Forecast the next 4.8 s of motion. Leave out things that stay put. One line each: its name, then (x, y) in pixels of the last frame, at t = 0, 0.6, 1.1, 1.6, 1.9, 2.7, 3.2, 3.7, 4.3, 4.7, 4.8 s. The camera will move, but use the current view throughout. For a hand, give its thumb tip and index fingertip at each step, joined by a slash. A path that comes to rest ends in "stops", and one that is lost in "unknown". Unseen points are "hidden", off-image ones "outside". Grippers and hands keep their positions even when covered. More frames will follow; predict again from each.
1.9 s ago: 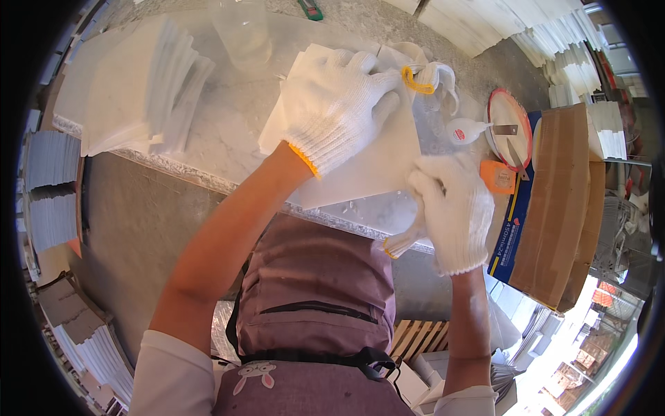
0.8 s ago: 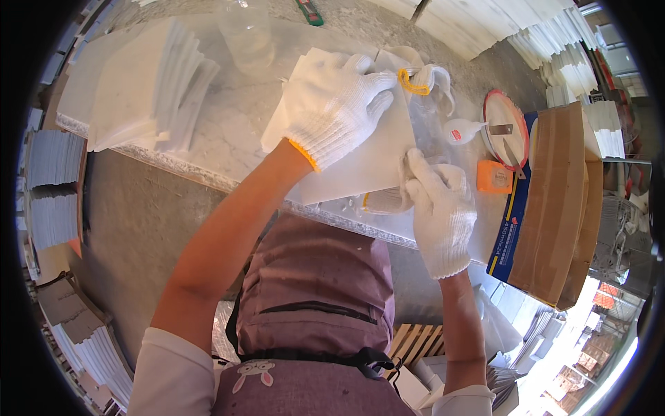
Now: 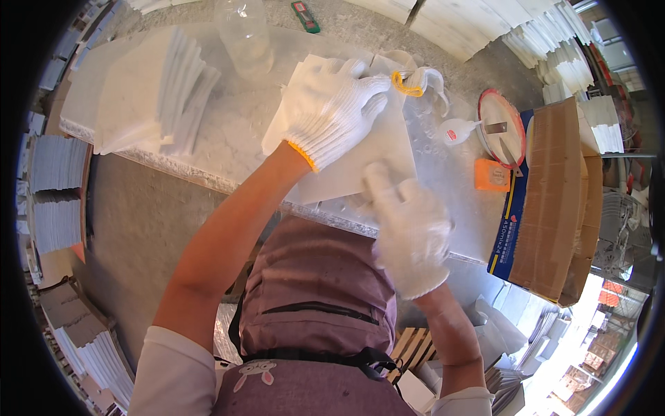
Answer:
plain white marble tile: (359, 154) (356, 150) (353, 141) (347, 139) (352, 139) (112, 94) (124, 81) stops
white glove rag with yellow cuff: (382, 203) (402, 195) (441, 266) (463, 67) (375, 27) stops
left hand: (375, 97)/(383, 85) (376, 98)/(382, 85) (384, 286)/(402, 259) (309, 198)/(330, 198) (312, 175)/(328, 182) (73, 138)/(87, 124) (88, 119)/(88, 144) (338, 159)/(350, 104) (305, 185)/(306, 156) (282, 147)/(265, 110) (291, 150)/(268, 111)
right hand: (386, 201)/(382, 169) (398, 202)/(399, 165) (472, 253)/(473, 228) (543, 73)/(543, 53) (460, 68)/(476, 49) (428, 202)/(434, 190) (425, 203)/(433, 190) (419, 210)/(415, 206) (416, 204)/(429, 188) (364, 202)/(388, 171) (357, 201)/(382, 168)

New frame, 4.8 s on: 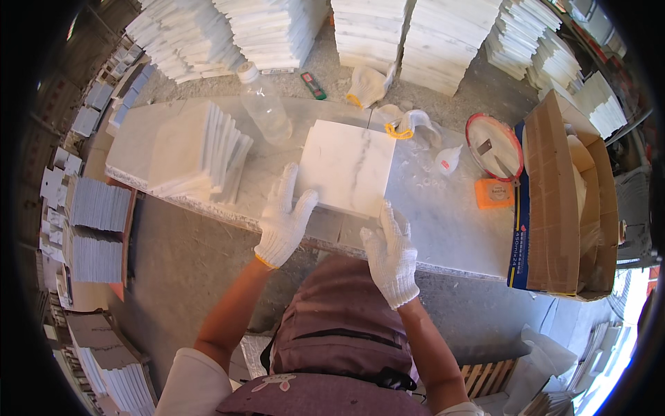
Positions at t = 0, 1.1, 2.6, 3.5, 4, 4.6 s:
white marble tile with gray vein: (348, 167) (334, 198) (378, 237) (350, 194) stops
left hand: (312, 197)/(292, 168) (310, 223)/(298, 209) (336, 260)/(335, 245) (300, 203)/(290, 189) (282, 211)/(274, 189) (440, 340)/(465, 324)
right hand: (368, 233)/(387, 203) (381, 218)/(379, 215) (394, 279)/(384, 273) (366, 245)/(348, 240) (343, 250)/(330, 245) (429, 296)/(410, 282)

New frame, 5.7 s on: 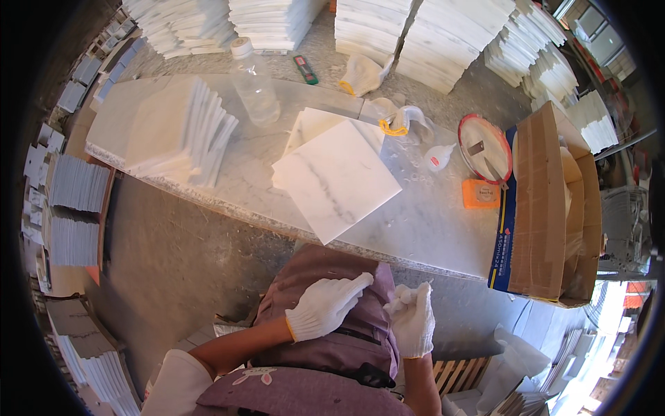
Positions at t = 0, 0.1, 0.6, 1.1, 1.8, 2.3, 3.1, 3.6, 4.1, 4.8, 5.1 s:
white marble tile with gray vein: (337, 180) (337, 180) (337, 180) (337, 180) (337, 180) (337, 180) (342, 175) (459, 148) (519, 157) (487, 179) (474, 173)
left hand: (358, 297)/(365, 284) (343, 292)/(353, 279) (239, 332)/(237, 318) (239, 337)/(239, 331) (244, 321)/(242, 316) (267, 264)/(267, 262) (337, 220)/(348, 219) (423, 214)/(428, 211) (511, 160)/(510, 183) (484, 171)/(483, 199) (466, 165)/(468, 197)
right hand: (428, 288)/(407, 294) (425, 287)/(403, 289) (419, 304)/(413, 300) (398, 330)/(390, 332) (398, 329)/(391, 334) (406, 316)/(395, 317) (399, 340)/(388, 342) (408, 341)/(395, 344) (414, 343)/(398, 345) stops

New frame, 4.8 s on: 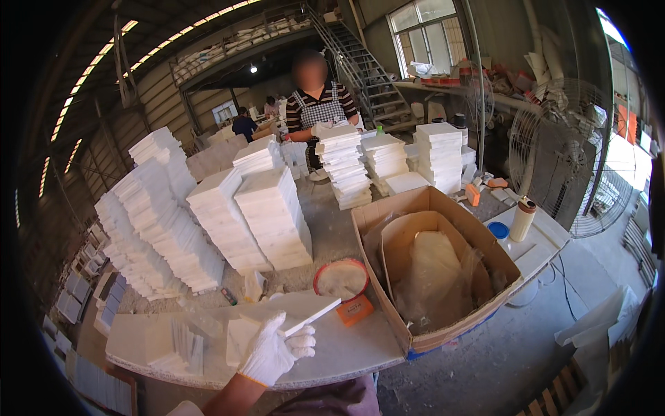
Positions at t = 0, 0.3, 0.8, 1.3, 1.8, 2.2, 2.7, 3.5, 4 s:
white marble tile with gray vein: (291, 312) (287, 313) (286, 313) (288, 314) (289, 313) (286, 312) (257, 232) (265, 174) (263, 173)
left hand: (279, 312)/(309, 321) (273, 314)/(303, 325) (271, 316)/(299, 326) (273, 316)/(301, 327) (272, 318)/(299, 325) (266, 313)/(293, 325) (232, 219)/(250, 239) (248, 157)/(260, 168) (245, 157)/(256, 168)

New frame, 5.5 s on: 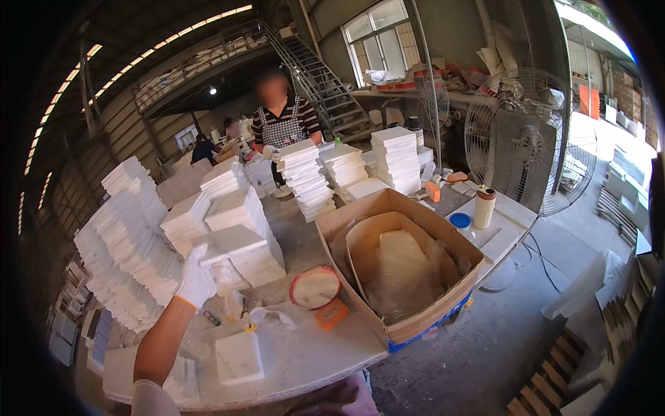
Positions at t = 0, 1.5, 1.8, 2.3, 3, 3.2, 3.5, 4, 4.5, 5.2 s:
white marble tile with gray vein: (229, 244) (243, 361) stops
left hand: (199, 243)/(223, 255) (207, 365)/(205, 361) (232, 359)/(227, 349) (233, 356)/(230, 347) (231, 356)/(229, 349) (233, 356)/(230, 347) (235, 354)/(231, 345) (239, 351)/(235, 345) (240, 351)/(234, 344) outside/(271, 408)
right hand: outside outside outside outside (401, 411)/outside (401, 407)/(405, 412) (401, 404)/(406, 408) outside outside (323, 405)/outside

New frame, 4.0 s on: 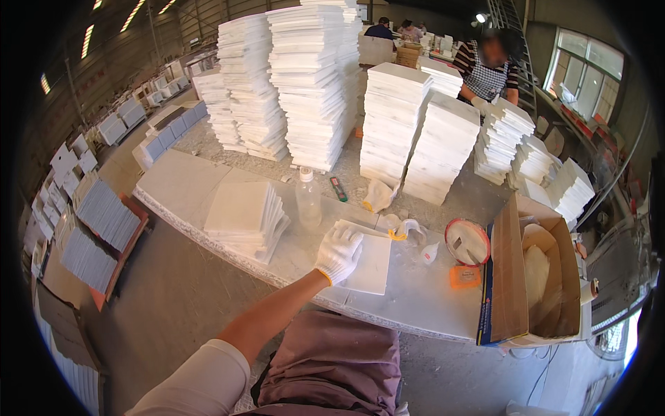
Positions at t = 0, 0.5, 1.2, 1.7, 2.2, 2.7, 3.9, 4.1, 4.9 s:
flat metal scraper blade: (457, 241) (457, 241) (457, 241) (457, 241) (457, 241) hidden (430, 269) (430, 268) (435, 279)
left hand: (359, 246)/(359, 238) (360, 248)/(359, 236) (360, 349)/(363, 333) (325, 329)/(327, 308) (299, 299)/(301, 284) (300, 269)/(300, 253) (302, 267)/(303, 256) (302, 268)/(304, 257) (305, 262)/(299, 245)
right hand: (410, 393)/(406, 397) (399, 400)/(398, 403) (391, 349)/(370, 351) (345, 348)/(331, 337) (457, 265)/(468, 256) (454, 245)/(456, 238) (432, 288)/(435, 280) (429, 286)/(428, 279) (429, 294)/(428, 292)

